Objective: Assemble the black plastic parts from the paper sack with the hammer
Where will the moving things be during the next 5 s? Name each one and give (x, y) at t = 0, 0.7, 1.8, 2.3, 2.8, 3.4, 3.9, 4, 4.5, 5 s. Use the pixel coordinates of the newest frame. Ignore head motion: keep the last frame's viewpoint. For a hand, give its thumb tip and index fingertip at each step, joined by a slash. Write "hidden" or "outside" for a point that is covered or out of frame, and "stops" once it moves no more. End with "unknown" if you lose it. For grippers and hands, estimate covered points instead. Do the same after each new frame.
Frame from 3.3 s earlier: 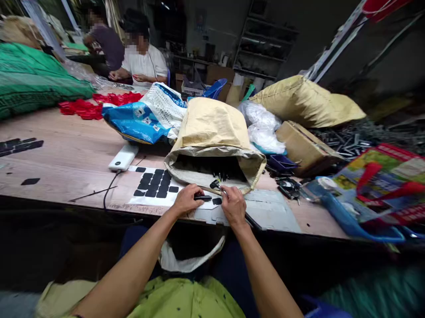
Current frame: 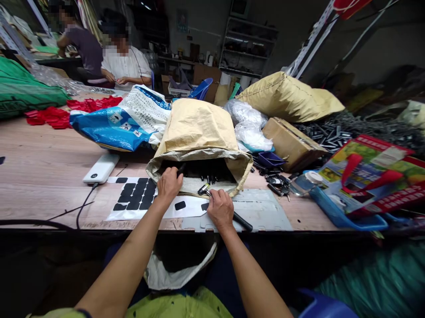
black plastic part: (181, 170) (192, 203) (191, 203) (191, 203) (191, 204) (191, 202) (193, 201) (191, 200) hidden hidden
left hand: (182, 176)/(179, 174) (191, 205)/(192, 201) (190, 206)/(190, 201) (190, 206)/(190, 202) (190, 206)/(191, 202) (190, 203)/(191, 201) (191, 200)/(192, 201) (189, 200)/(191, 200) (176, 255)/(178, 253) (200, 229)/(199, 230)

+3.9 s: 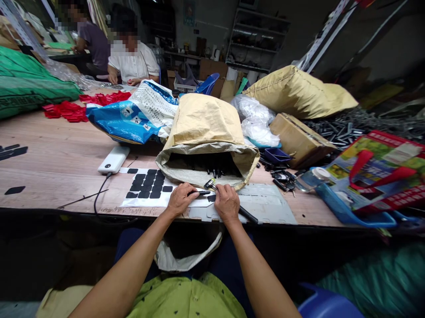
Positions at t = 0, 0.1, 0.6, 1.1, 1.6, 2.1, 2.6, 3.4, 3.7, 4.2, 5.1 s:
left hand: (197, 192)/(198, 193) (196, 191)/(197, 192) (183, 242)/(185, 241) (207, 218)/(206, 219) (194, 166)/(190, 168) (201, 198)/(201, 194) (201, 198)/(201, 194) (198, 198)/(200, 193) (198, 197)/(200, 194) (199, 194)/(201, 194) (201, 218)/(203, 219)

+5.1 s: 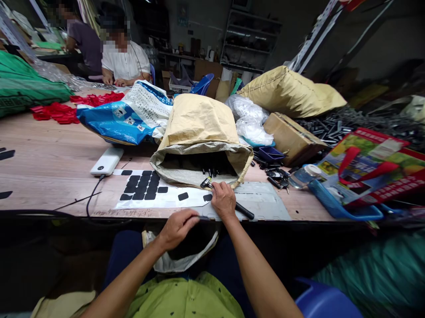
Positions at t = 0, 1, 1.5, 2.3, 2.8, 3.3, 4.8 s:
small hammer with black handle: (226, 200) (226, 199) (226, 199) (226, 200) (219, 206) (225, 198) (224, 197)
black plastic part: hidden hidden (190, 175) (195, 195) (195, 194) (193, 195) (183, 239)
left hand: (196, 218)/(199, 219) (187, 166)/(182, 168) (189, 179)/(187, 178) (197, 198)/(196, 194) (197, 197)/(196, 193) (192, 198)/(194, 193) (181, 243)/(181, 243)
right hand: (214, 189)/(212, 185) (214, 189)/(213, 185) (214, 190)/(212, 186) (218, 188)/(213, 182) (209, 197)/(204, 190) (213, 187)/(209, 183) (212, 188)/(211, 184)

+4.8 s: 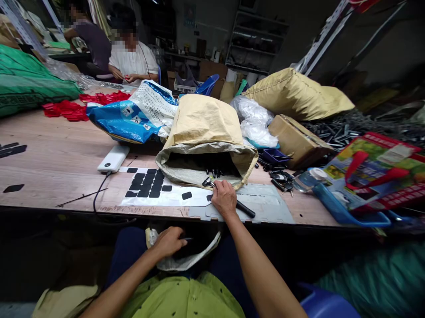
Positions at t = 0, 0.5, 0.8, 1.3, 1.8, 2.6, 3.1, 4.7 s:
small hammer with black handle: (228, 198) (227, 198) (227, 198) (227, 197) (228, 198) (226, 210) (224, 201) (228, 200)
black plastic part: hidden hidden hidden (199, 173) (198, 195) (198, 194) (198, 195) hidden
left hand: (184, 242)/(183, 242) (207, 202)/(205, 207) (198, 163)/(194, 165) (198, 178)/(198, 175) (198, 198)/(199, 194) (197, 198)/(198, 194) (196, 198)/(197, 193) (184, 242)/(183, 242)
right hand: (215, 188)/(214, 184) (215, 188)/(214, 184) (216, 189)/(215, 185) (215, 188)/(214, 185) (216, 187)/(214, 183) (213, 197)/(207, 190) (214, 190)/(209, 184) (215, 190)/(214, 186)

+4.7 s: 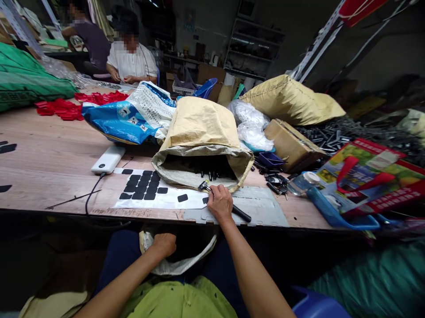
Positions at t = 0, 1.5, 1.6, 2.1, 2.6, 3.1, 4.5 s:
small hammer with black handle: (224, 202) (224, 205) (223, 207) (218, 210) (226, 200) stops
left hand: (179, 244)/(178, 245) (193, 201)/(192, 196) (193, 201)/(192, 197) (193, 200)/(193, 196) (189, 201)/(190, 196) (188, 200)/(189, 196) (197, 233)/(194, 235)

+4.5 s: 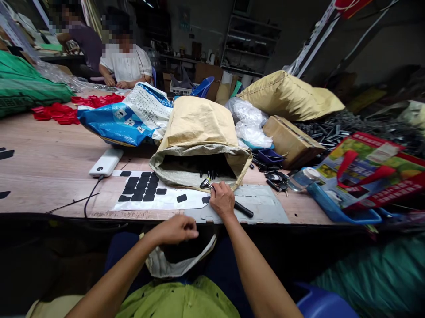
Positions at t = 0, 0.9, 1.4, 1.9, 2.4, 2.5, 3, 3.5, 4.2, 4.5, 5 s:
small hammer with black handle: (226, 199) (226, 199) (226, 199) (220, 211) (216, 210) (219, 205) (226, 199) stops
left hand: (196, 233)/(194, 235) (191, 193)/(191, 189) (192, 198)/(193, 194) (192, 198)/(193, 194) (191, 199)/(192, 195) (191, 199)/(191, 194) (186, 200)/(189, 195) (188, 200)/(189, 195) (171, 244)/(171, 245) (198, 231)/(198, 234) (200, 167)/(195, 169)
right hand: (213, 190)/(212, 187) (213, 190)/(212, 188) (214, 189)/(211, 182) (211, 200)/(205, 192) (203, 198)/(198, 191) (207, 194)/(202, 187) (215, 189)/(211, 185) (214, 190)/(212, 186) stops

